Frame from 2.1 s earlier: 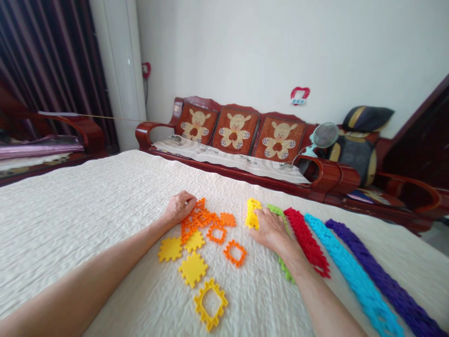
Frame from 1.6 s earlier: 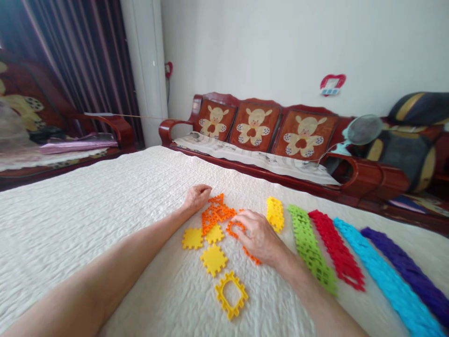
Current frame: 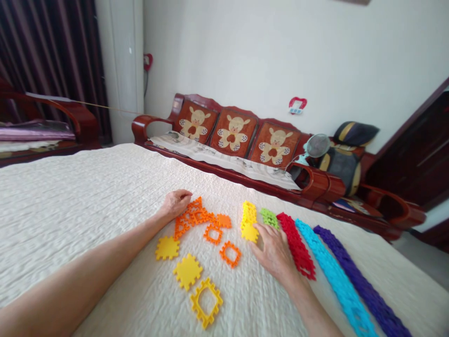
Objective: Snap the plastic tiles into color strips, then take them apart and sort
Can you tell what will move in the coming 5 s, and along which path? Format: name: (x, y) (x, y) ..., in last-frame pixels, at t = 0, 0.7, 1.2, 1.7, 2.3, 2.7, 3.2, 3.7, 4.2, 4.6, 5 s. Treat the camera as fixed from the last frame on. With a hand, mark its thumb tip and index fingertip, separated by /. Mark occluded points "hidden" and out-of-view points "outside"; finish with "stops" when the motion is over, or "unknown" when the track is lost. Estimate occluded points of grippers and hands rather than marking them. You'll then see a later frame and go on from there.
yellow square tile with oval hole: (207, 301) (207, 301) (207, 300) (224, 267) (249, 232) (249, 234) (250, 236) (250, 228) (241, 247) (239, 259) (238, 260)
orange square frame tile: (230, 254) (230, 254) (230, 254) (230, 254) (230, 254) (230, 254) (230, 254) (230, 254) (228, 257) (212, 267) (212, 267)
right hand: (252, 238)/(252, 224) (253, 235)/(251, 222) (209, 312)/(209, 279) (226, 275)/(219, 249) (248, 238)/(246, 223) (249, 241)/(246, 227) (252, 241)/(246, 229) (253, 232)/(247, 226) (240, 247)/(237, 251) (242, 251)/(241, 256) (240, 271)/(234, 252)

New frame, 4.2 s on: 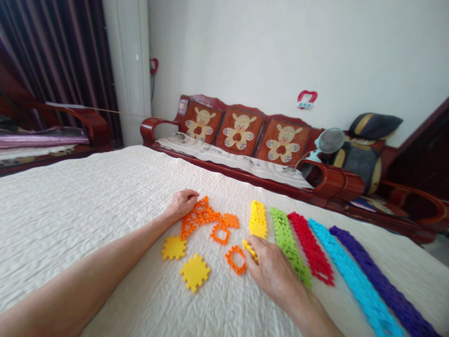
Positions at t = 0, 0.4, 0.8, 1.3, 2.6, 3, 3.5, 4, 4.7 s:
yellow square tile with oval hole: (250, 249) (248, 261) (247, 263) (256, 240) (261, 233) (261, 233) (261, 233) (261, 233) hidden
solid yellow square tile: (195, 272) (195, 272) (195, 272) (195, 272) (190, 275) (190, 275) (190, 277) (215, 254) (258, 234)
orange square frame tile: (236, 259) (221, 269) stops
right hand: (248, 249)/(246, 253) (252, 253)/(250, 258) (250, 275)/(243, 254) (258, 250)/(253, 232) (203, 298)/(190, 275) (202, 300)/(194, 284) (192, 300)/(191, 277) (215, 270)/(215, 240) (256, 239)/(261, 225)

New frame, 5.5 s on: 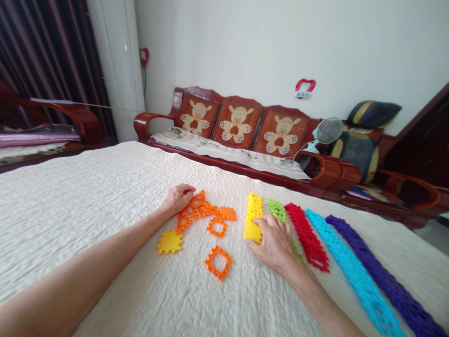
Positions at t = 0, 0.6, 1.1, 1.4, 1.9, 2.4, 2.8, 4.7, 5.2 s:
solid yellow square tile: (170, 242) (170, 242) (170, 242) (170, 242) (170, 245) (254, 243) (260, 240) (255, 241) (255, 241)
orange square frame tile: (219, 262) (219, 262) (219, 262) (219, 262) (219, 262) hidden hidden hidden (231, 213)
left hand: (191, 193)/(195, 191) (190, 192)/(194, 191) (187, 192)/(189, 190) (171, 210)/(176, 205) (173, 251)/(177, 229) (245, 252)/(252, 224) (254, 249)/(263, 225) unknown
right hand: (252, 237)/(255, 222) (238, 239)/(232, 230) (233, 245)/(226, 246) (237, 249)/(230, 249) (256, 271)/(246, 268) (291, 254)/(283, 243) (285, 252)/(279, 240) (271, 250)/(263, 243) (270, 251)/(262, 246)

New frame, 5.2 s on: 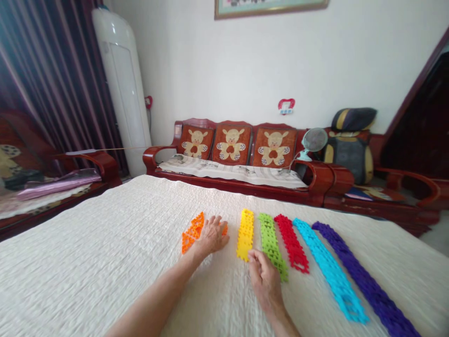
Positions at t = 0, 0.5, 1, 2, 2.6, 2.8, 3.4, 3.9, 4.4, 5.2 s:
orange square frame tile: (222, 229) (224, 233) (217, 242) (217, 242) (217, 242) (217, 242) (217, 242) (217, 242) (216, 241) (220, 238)
left hand: (226, 235)/(226, 227) (227, 235)/(223, 231) (221, 221)/(217, 219) (219, 228)/(219, 224) (202, 215)/(203, 221) (202, 215)/(201, 223) (197, 214)/(200, 213) stops
right hand: (253, 258)/(248, 255) (252, 259)/(246, 258) (251, 259)/(246, 259) (250, 259)/(245, 258) (249, 259)/(246, 259) (250, 259)/(246, 259) (249, 260)/(245, 259) (246, 265)/(241, 265) (223, 247)/(218, 246) (224, 240)/(219, 237)

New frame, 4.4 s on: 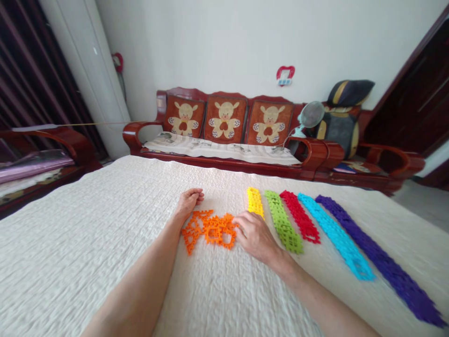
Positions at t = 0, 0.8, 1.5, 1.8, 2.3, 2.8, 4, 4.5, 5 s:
orange square frame tile: (229, 223) (230, 219) (235, 210) (232, 213) (233, 214) (233, 214) (231, 216) (226, 221) (226, 221)
orange triangle tile: (205, 216) (205, 216) (205, 216) (205, 216) (205, 216) (205, 216) (205, 216) (202, 216) (203, 207)
left hand: (201, 193)/(202, 192) (202, 194)/(204, 192) (202, 195)/(204, 192) (202, 195)/(204, 192) (202, 196)/(204, 192) (203, 196)/(204, 193) (200, 193)/(201, 190) (190, 189)/(189, 184) (191, 189)/(189, 183)
right hand: (240, 230)/(234, 228) (236, 220)/(231, 219) (240, 211)/(237, 212) (238, 215)/(233, 215) (242, 217)/(236, 210) (237, 219)/(233, 212) (237, 219)/(235, 215) (205, 215)/(206, 209) (205, 208)/(203, 205)

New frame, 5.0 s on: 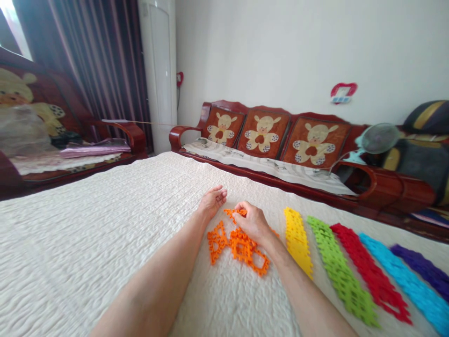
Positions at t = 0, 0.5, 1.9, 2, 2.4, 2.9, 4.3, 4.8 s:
orange triangle tile: (220, 234) (218, 235) (246, 216) (246, 216) (246, 216) (246, 216) (242, 217) (268, 206)
orange triangle tile: (235, 213) (226, 228) (259, 206) (260, 204) (259, 204) (254, 204) (244, 212) (271, 203)
right hand: (236, 216)/(233, 212) (229, 237)/(218, 218) (253, 208)/(255, 207) (254, 206)/(256, 205) (258, 202)/(254, 200) (258, 214)/(247, 201) (249, 223)/(240, 217) (270, 208)/(270, 203)

